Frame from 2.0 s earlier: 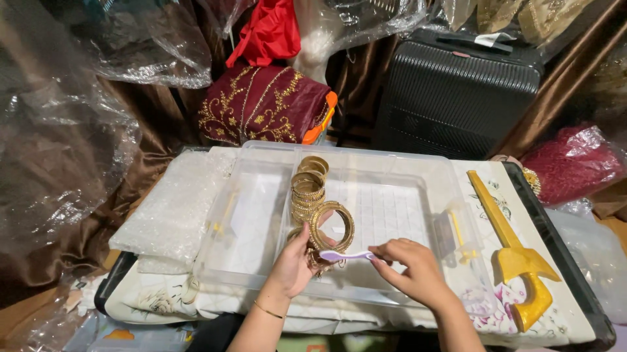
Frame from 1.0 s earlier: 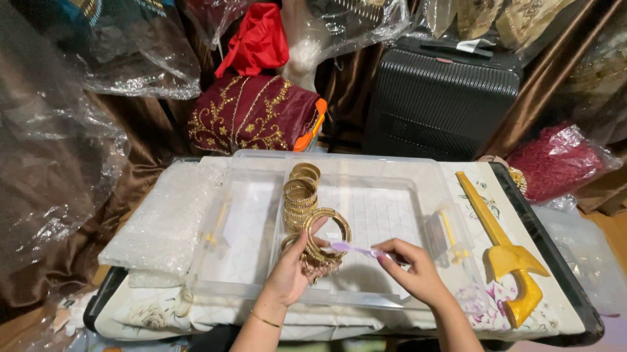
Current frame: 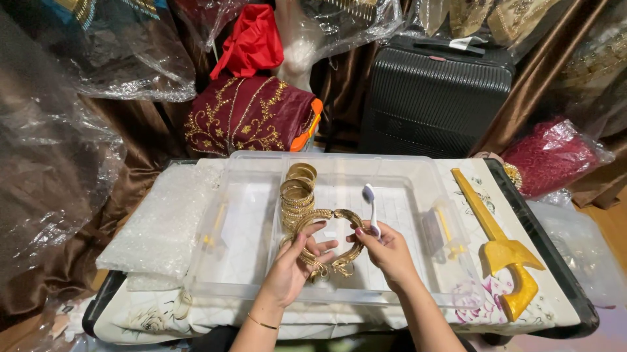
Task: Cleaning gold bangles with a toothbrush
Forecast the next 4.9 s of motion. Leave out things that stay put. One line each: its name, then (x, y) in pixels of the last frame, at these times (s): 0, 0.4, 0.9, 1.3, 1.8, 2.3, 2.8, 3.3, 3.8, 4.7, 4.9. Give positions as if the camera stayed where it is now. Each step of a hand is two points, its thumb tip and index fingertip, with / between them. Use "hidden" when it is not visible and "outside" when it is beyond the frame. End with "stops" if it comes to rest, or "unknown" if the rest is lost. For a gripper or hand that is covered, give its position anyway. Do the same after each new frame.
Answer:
hinged gold bangle: (329, 238) (322, 246) (316, 251) (317, 251) (314, 247) (314, 249) (316, 251) (307, 248) (305, 248) (310, 250) (311, 250)
purple and white toothbrush: (373, 213) (368, 216) (358, 211) (356, 215) (361, 221) (359, 231) (359, 232) (345, 239) (347, 234) (343, 244) (342, 245)
left hand: (302, 235)/(318, 252) (287, 232)/(323, 229) (290, 237)/(318, 216) (287, 229)/(331, 217) (288, 229)/(328, 213) (292, 230)/(313, 241) (292, 232)/(331, 229) (287, 231)/(312, 236) (285, 232)/(314, 224) (289, 234)/(320, 222) (290, 235)/(319, 223)
right hand: (361, 233)/(354, 226) (355, 236)/(347, 233) (350, 235)/(343, 237) (350, 234)/(344, 233) (352, 243)/(349, 228) (353, 248)/(351, 229) (353, 248)/(350, 229) (359, 247)/(362, 250) (361, 245)/(365, 251) (359, 255)/(363, 260) (359, 256)/(363, 261)

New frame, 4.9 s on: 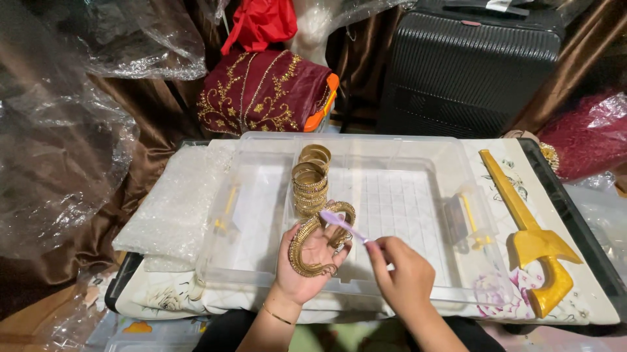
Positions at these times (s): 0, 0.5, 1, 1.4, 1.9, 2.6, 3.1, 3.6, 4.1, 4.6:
purple and white toothbrush: (355, 234) (366, 223) (365, 219) (359, 222) (360, 223) (339, 246) (353, 238) (379, 211) stops
left hand: (298, 222)/(330, 210) (296, 222)/(323, 222) (298, 224)/(331, 213) (289, 224)/(329, 206) (289, 224)/(328, 207) (295, 226)/(331, 215) (294, 224)/(327, 207) (288, 225)/(325, 210) stops
right hand: (372, 245)/(376, 251) (382, 237)/(387, 242) (380, 236)/(385, 240) (373, 241)/(375, 244) (373, 240)/(376, 243) (354, 260)/(355, 261) (369, 250)/(373, 252) (388, 232)/(386, 237) (357, 235)/(353, 227) (360, 238)/(355, 232)

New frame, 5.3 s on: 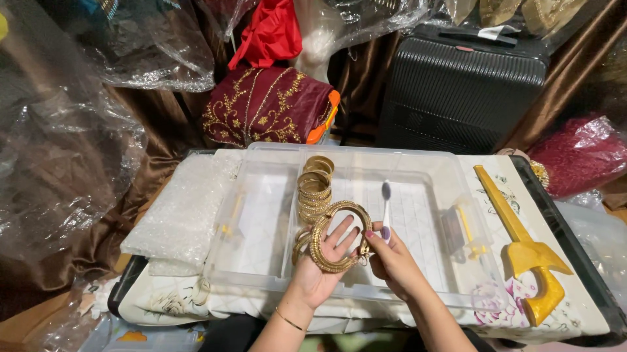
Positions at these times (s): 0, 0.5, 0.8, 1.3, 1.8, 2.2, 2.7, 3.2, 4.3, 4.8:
hinged gold bangle: (340, 236) (347, 235) (350, 232) (342, 241) (328, 235) (330, 235) (322, 233) (328, 235) (319, 231) (321, 230)
purple and white toothbrush: (387, 210) (399, 207) (397, 210) (386, 209) (348, 234) (358, 228) (370, 236) (365, 226) (367, 227) (386, 210)
left hand: (319, 229)/(334, 211) (317, 227)/(337, 225) (322, 228)/(331, 214) (338, 236)/(338, 221) (318, 230)/(317, 214) (318, 229)/(315, 214) (301, 223)/(305, 213) (317, 228)/(314, 215) (311, 229)/(309, 213) (302, 223)/(304, 209)
right hand: (371, 234)/(366, 231) (382, 233)/(375, 222) (378, 234)/(372, 225) (371, 237)/(370, 222) (366, 241)/(369, 249) (374, 235)/(376, 246) (385, 241)/(390, 251) (381, 238)/(380, 247) (383, 241)/(384, 254) (395, 233)/(391, 241)

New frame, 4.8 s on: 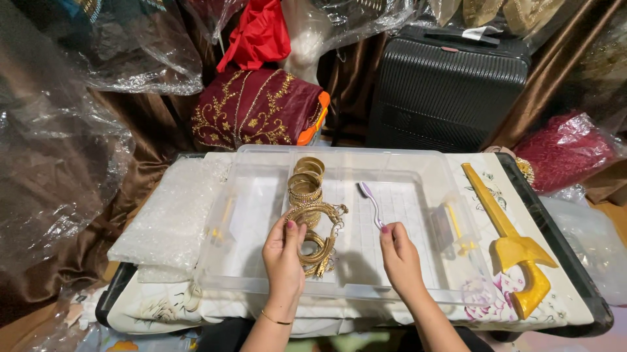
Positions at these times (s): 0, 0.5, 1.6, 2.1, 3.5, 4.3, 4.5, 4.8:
hinged gold bangle: (312, 231) (320, 234) (325, 236) (314, 222) (327, 221) (362, 234) (375, 219) (343, 234)
purple and white toothbrush: (376, 208) (369, 211) (378, 213) (381, 207) (356, 227) (411, 205) (415, 205) (385, 225)
left hand: (292, 224)/(294, 210) (295, 224)/(303, 214) (301, 229)/(309, 221) (314, 236)/(309, 217) (319, 247)/(324, 231) (352, 258)/(330, 229) (335, 244)/(358, 265) (312, 227)/(335, 221)
right hand: (385, 231)/(382, 239) (348, 245)/(349, 231) (348, 243)/(348, 241) (370, 234)/(374, 226) (373, 240)/(376, 247) (382, 221)/(386, 232) (389, 220)/(387, 224) (364, 243)/(361, 246)

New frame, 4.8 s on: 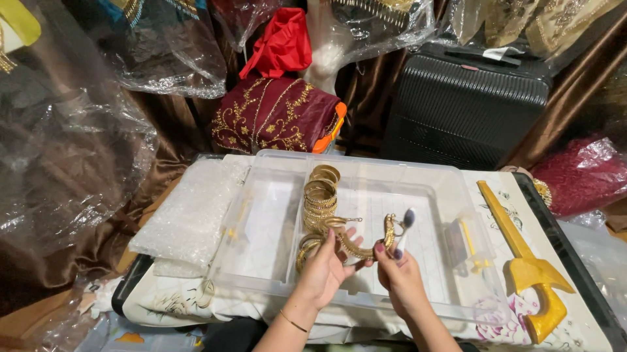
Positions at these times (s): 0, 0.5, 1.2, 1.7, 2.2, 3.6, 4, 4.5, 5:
hinged gold bangle: (360, 241) (345, 237) (352, 239) (355, 236) (355, 235) (347, 232) (338, 225) (331, 221) (324, 219)
purple and white toothbrush: (402, 236) (371, 243) (384, 231) (387, 227) (386, 228) (366, 239) (359, 249) (355, 254) (370, 246)
left hand: (329, 231)/(352, 227) (318, 229)/(335, 215) (326, 233)/(346, 228) (329, 233)/(351, 227) (329, 235)/(349, 225) (320, 233)/(340, 228) (317, 232)/(335, 217) (308, 231)/(326, 217) (301, 232)/(314, 217)
right hand: (380, 251)/(376, 255) (362, 264)/(360, 271) (369, 254)/(365, 260) (372, 250)/(370, 255) (370, 249)/(373, 253) (367, 257)/(371, 249) (374, 259)/(381, 263) (369, 262)/(377, 267) (385, 256)/(390, 261)

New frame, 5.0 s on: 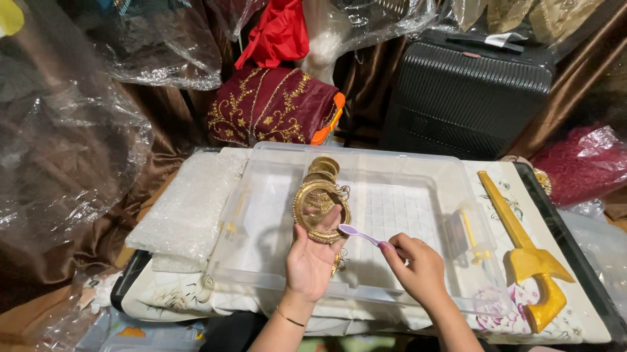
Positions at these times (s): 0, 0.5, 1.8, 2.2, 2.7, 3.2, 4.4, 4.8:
hinged gold bangle: (322, 211) (327, 214) (328, 217) (331, 215) (336, 217) (340, 216) (341, 225) (344, 224)
purple and white toothbrush: (368, 238) (371, 243) (381, 236) (360, 253) (372, 248) (364, 254) (372, 245) (383, 233)
left hand: (299, 224)/(312, 209) (301, 225)/(313, 210) (300, 224)/(321, 203) (305, 227)/(318, 213) (313, 230)/(330, 209) (317, 230)/(334, 208) (317, 236)/(329, 208) (320, 234)/(330, 212)
right hand: (384, 247)/(389, 253) (386, 250)/(389, 255) (397, 247)/(398, 253) (376, 258)/(383, 260) (389, 254)/(395, 259) (380, 259)/(388, 262) (391, 252)/(399, 260) (401, 237)/(412, 247)

